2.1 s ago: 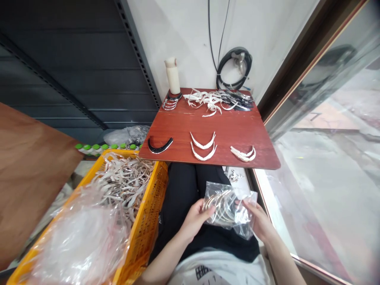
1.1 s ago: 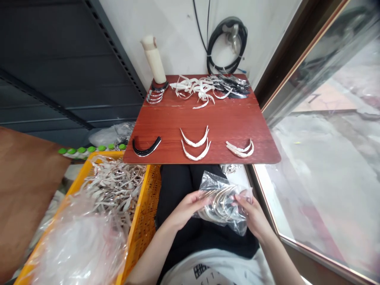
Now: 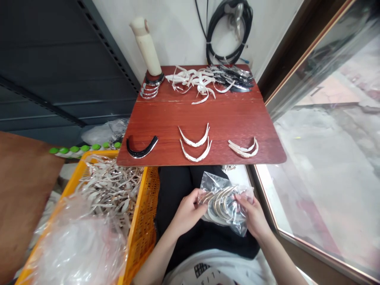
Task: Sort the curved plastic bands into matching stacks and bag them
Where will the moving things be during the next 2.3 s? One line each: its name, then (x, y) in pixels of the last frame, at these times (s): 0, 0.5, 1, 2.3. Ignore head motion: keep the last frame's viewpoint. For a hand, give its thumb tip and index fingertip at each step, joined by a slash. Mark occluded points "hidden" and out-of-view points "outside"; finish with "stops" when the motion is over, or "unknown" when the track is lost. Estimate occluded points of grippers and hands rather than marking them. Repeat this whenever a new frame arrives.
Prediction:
clear bag filled with curved bands: (224, 203) (225, 205) (226, 208) (182, 229)
left hand: (209, 205)/(208, 197) (218, 207)/(213, 202) (219, 203)/(217, 202) (166, 216)/(169, 213)
right hand: (237, 196)/(237, 198) (238, 197)/(238, 198) (241, 201)/(240, 200) (174, 232)/(186, 224)

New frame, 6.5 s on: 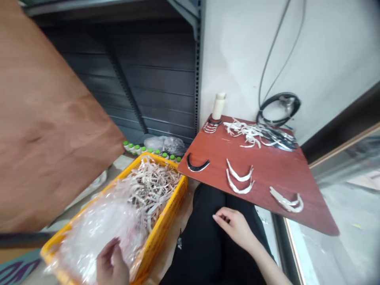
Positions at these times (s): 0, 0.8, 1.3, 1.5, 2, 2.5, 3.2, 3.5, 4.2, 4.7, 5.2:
thin white curved band: (248, 146) (248, 146) (248, 146) (248, 146) (255, 140) (248, 165) (240, 169) stops
white curved band: hidden hidden hidden hidden hidden hidden hidden hidden (270, 139) (294, 161) (278, 189)
left hand: (117, 246)/(114, 242) (238, 210)/(246, 209) (237, 204)/(243, 204) (237, 203)/(242, 203) (237, 203)/(242, 203) (237, 201)/(242, 197) (241, 176)/(245, 171) (244, 179)/(245, 172) (244, 179)/(244, 176) (244, 178)/(245, 174) (304, 211)/(296, 201)
right hand: (215, 216)/(217, 223) (291, 181)/(285, 182) (259, 141)/(257, 141) (256, 138)/(254, 137) (260, 138)/(261, 135) (250, 165)/(248, 165) (240, 168)/(239, 171) (254, 144)/(251, 145) (272, 131)/(269, 131) (303, 168)/(300, 165) (291, 191)/(284, 188)

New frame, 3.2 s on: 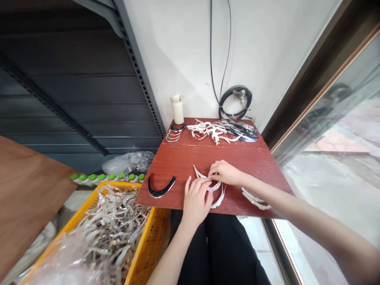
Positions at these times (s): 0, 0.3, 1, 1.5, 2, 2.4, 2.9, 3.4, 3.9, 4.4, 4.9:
white curved band: hidden hidden (234, 136) (258, 156) (252, 187) (254, 190) stops
white curved band: hidden hidden (215, 136) (215, 136) (215, 136) (215, 136) (215, 136) (215, 136) (229, 135) (264, 179) (264, 180)
left hand: (209, 190)/(212, 183) (213, 192)/(213, 182) (213, 192)/(213, 188) (212, 192)/(213, 186) (275, 210)/(266, 200) (268, 206)/(267, 209) (274, 216)/(268, 210) (266, 208)/(267, 209) (267, 210)/(267, 209) (269, 210)/(269, 207) (269, 209)/(270, 205)
right hand: (209, 178)/(209, 181) (218, 146)/(216, 147) (232, 129)/(230, 129) (263, 167)/(261, 163) (260, 189)/(254, 188) (258, 192)/(255, 194) (237, 150)/(236, 153) (219, 140)/(215, 139) (224, 132)/(226, 132) (265, 173)/(261, 170) (263, 182)/(258, 182)

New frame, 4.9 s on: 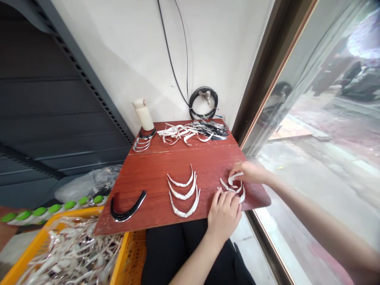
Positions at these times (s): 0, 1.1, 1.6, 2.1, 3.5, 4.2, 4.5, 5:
white curved band: (235, 177) (241, 182) (227, 164) (226, 184) (228, 186) hidden hidden hidden
white curved band: (187, 139) (187, 139) (187, 139) (187, 139) (187, 139) (188, 140) (194, 139) (229, 176)
left hand: (240, 205)/(241, 200) (240, 205)/(241, 199) (240, 205)/(240, 199) (239, 205)/(239, 198) (238, 205)/(239, 200) (243, 206)/(237, 190) stops
right hand: (234, 179)/(230, 179) (237, 185)/(238, 179) (224, 166)/(228, 168) (228, 181)/(228, 184) (234, 190)/(234, 192) (189, 147)/(189, 146) (191, 135)/(193, 138) (221, 171)/(224, 170)

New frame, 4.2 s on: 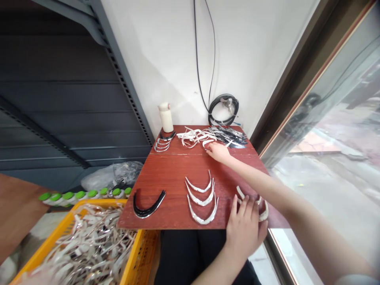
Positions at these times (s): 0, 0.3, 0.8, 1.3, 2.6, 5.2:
white curved band: (206, 145) (213, 144) (252, 187) (251, 196) (255, 202) hidden
stack of wide white curved bands: (256, 208) (256, 208) (256, 208) (256, 208) (255, 208) (249, 206)
left hand: (267, 222)/(259, 203) (267, 223)/(259, 203) (266, 221)/(260, 202) (264, 219)/(259, 204) (263, 219)/(262, 212) outside
right hand: (208, 152)/(208, 151) (212, 140)/(214, 144) (243, 181)/(245, 180) (253, 195)/(251, 198) (258, 205)/(252, 202) outside

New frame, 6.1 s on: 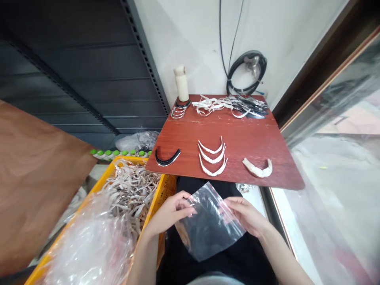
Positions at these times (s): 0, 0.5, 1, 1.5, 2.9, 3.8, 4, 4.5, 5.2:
stack of wide white curved bands: (258, 171) (258, 171) (258, 171) (258, 171) (255, 170) (259, 212) (255, 220) (250, 213) (231, 217)
clear zip bag: (209, 221) (219, 214) (214, 209) (218, 205) (224, 202) (222, 202) (221, 203) (225, 204) (211, 211)
left hand: (195, 211)/(193, 204) (217, 207)/(212, 202) (231, 208)/(231, 220) (227, 209)/(234, 204) (241, 213)/(244, 210) (243, 214)/(243, 206) (241, 216)/(243, 205) (243, 219)/(249, 201) (235, 223)/(233, 201)
right hand: (224, 201)/(219, 207) (233, 211)/(232, 215) (230, 219)/(233, 223) (242, 206)/(248, 212) (262, 175)/(261, 167) (278, 214)/(275, 210) (272, 232)/(269, 229) (263, 224)/(259, 221) (241, 221)/(237, 219)

